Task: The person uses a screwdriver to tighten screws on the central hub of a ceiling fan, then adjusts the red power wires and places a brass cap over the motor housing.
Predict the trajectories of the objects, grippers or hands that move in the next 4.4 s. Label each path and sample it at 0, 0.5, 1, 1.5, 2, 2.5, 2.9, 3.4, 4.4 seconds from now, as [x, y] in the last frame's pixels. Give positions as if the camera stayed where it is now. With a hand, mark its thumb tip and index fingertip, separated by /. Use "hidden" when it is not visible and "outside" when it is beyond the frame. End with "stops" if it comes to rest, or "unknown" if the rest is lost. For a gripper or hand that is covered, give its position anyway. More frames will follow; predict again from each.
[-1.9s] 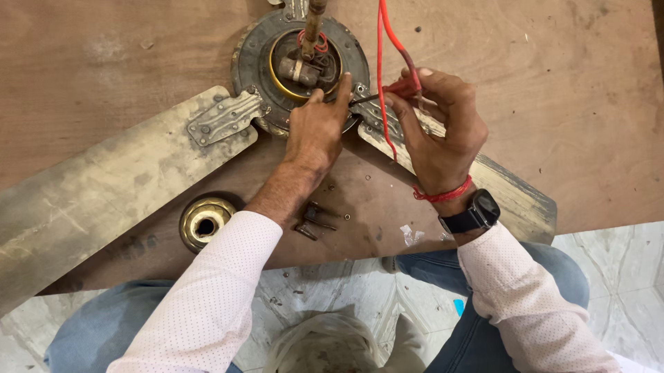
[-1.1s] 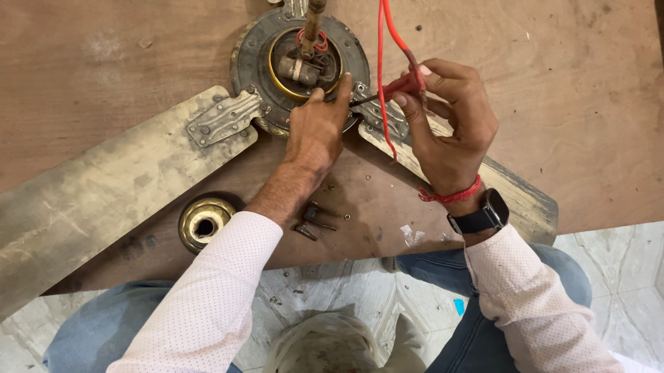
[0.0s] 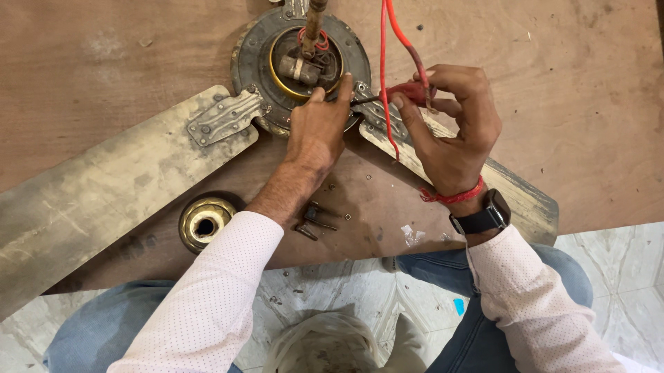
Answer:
red-handled screwdriver: [399, 93] [397, 93] [398, 92] [396, 92] [399, 93] [398, 94] [397, 92] [398, 90] [387, 115]
right hand: [398, 96]/[428, 81] [402, 95]/[434, 92] [400, 98]/[431, 93] [407, 91]/[438, 95] [414, 91]/[442, 96] [408, 92]/[435, 97] [403, 97]/[438, 94] [412, 87]/[448, 78] [363, 119]/[374, 102]

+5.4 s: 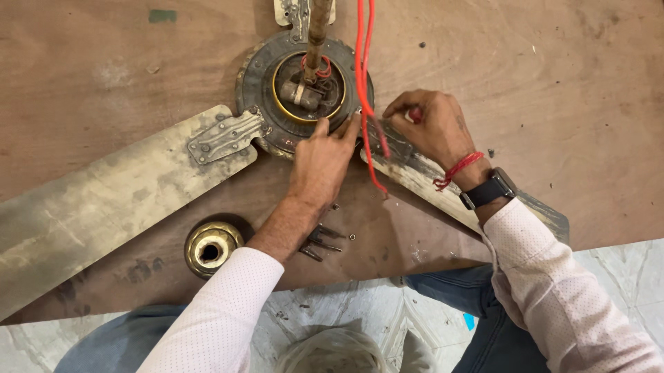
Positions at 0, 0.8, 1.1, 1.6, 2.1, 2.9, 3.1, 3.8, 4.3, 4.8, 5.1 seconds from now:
red-handled screwdriver: [413, 115] [396, 128] [396, 129] [394, 126] [393, 127] [391, 130] stops
left hand: [333, 153]/[354, 111] [337, 158]/[353, 127] [341, 158]/[356, 123] [344, 158]/[358, 124] [343, 157]/[358, 123] [333, 157]/[350, 114] [330, 158]/[346, 106] [328, 161]/[345, 111] stops
right hand: [396, 117]/[391, 112] [376, 135]/[374, 117] [374, 136]/[379, 120] [377, 137]/[381, 117] [377, 136]/[380, 119] [370, 140]/[376, 119] [366, 141]/[374, 118] stops

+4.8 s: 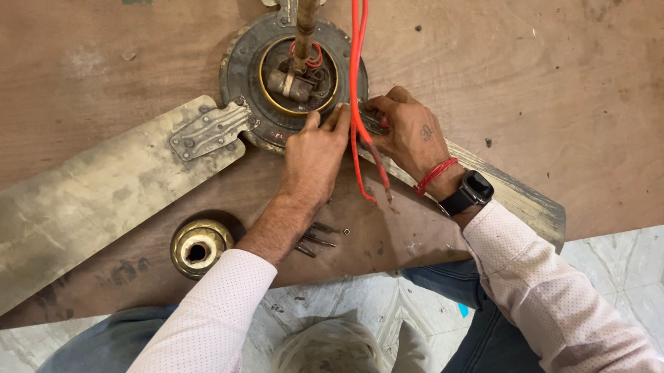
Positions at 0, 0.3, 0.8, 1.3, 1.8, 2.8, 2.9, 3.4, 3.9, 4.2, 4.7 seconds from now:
red-handled screwdriver: [383, 122] [384, 123] [385, 123] [385, 123] [384, 123] [384, 123] [384, 122] [396, 109] [392, 109] stops
left hand: [323, 155]/[342, 104] [324, 151]/[343, 103] [328, 144]/[342, 103] [330, 147]/[346, 112] [328, 146]/[345, 112] [326, 150]/[348, 108] [325, 152]/[347, 108] [330, 146]/[349, 106] stops
right hand: [361, 135]/[367, 104] [359, 132]/[367, 105] [360, 134]/[368, 105] [362, 135]/[368, 106] [362, 137]/[365, 105] [364, 137]/[366, 104] [363, 138]/[367, 104] [374, 102]/[370, 90] [370, 109]/[368, 94] [371, 109]/[374, 92] [364, 110]/[361, 93]

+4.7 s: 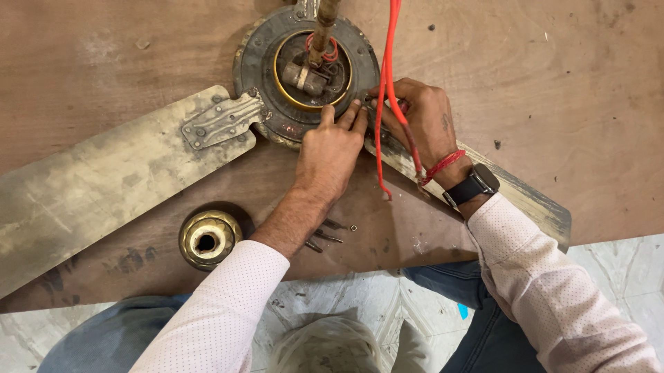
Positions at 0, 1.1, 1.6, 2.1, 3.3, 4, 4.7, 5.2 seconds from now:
red-handled screwdriver: [402, 107] [393, 110] [394, 110] [398, 110] [423, 88] [419, 86] [413, 96] [424, 70]
right hand: [376, 108]/[374, 91] [371, 106]/[373, 91] [372, 103]/[375, 92] [375, 105]/[374, 88] [419, 70]/[444, 71] [418, 69]/[442, 71] [400, 87]/[421, 76] [425, 63]/[455, 43]

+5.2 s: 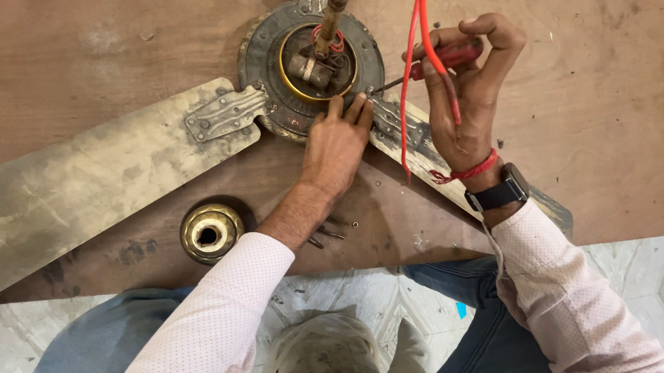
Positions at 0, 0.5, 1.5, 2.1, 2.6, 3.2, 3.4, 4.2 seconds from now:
red-handled screwdriver: [430, 65] [427, 65] [420, 71] [419, 72] [432, 64] [429, 67] [427, 70] [419, 75]
left hand: [351, 139]/[364, 100] [351, 140]/[364, 102] [353, 136]/[363, 100] [347, 140]/[362, 100] [347, 140]/[361, 100] [341, 148]/[361, 100] [341, 146]/[362, 99] [349, 139]/[362, 100]
right hand: [430, 58]/[461, 37] [428, 60]/[456, 19] [416, 69]/[448, 44] [422, 69]/[460, 48] [434, 56]/[484, 38] [436, 64]/[482, 45] [431, 62]/[485, 40] [421, 72]/[462, 54]

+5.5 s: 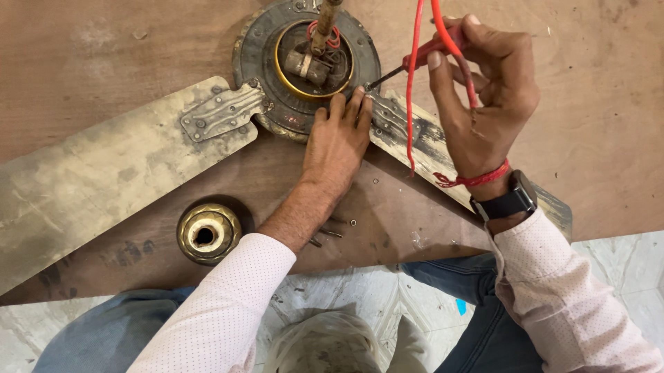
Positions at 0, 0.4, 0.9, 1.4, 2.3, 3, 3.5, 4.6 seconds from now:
right hand: [435, 53]/[466, 35] [437, 48]/[471, 20] [439, 40]/[468, 22] [434, 53]/[465, 30] [435, 43]/[463, 26] [441, 43]/[472, 26] [437, 40]/[471, 25] [446, 38]/[473, 26]

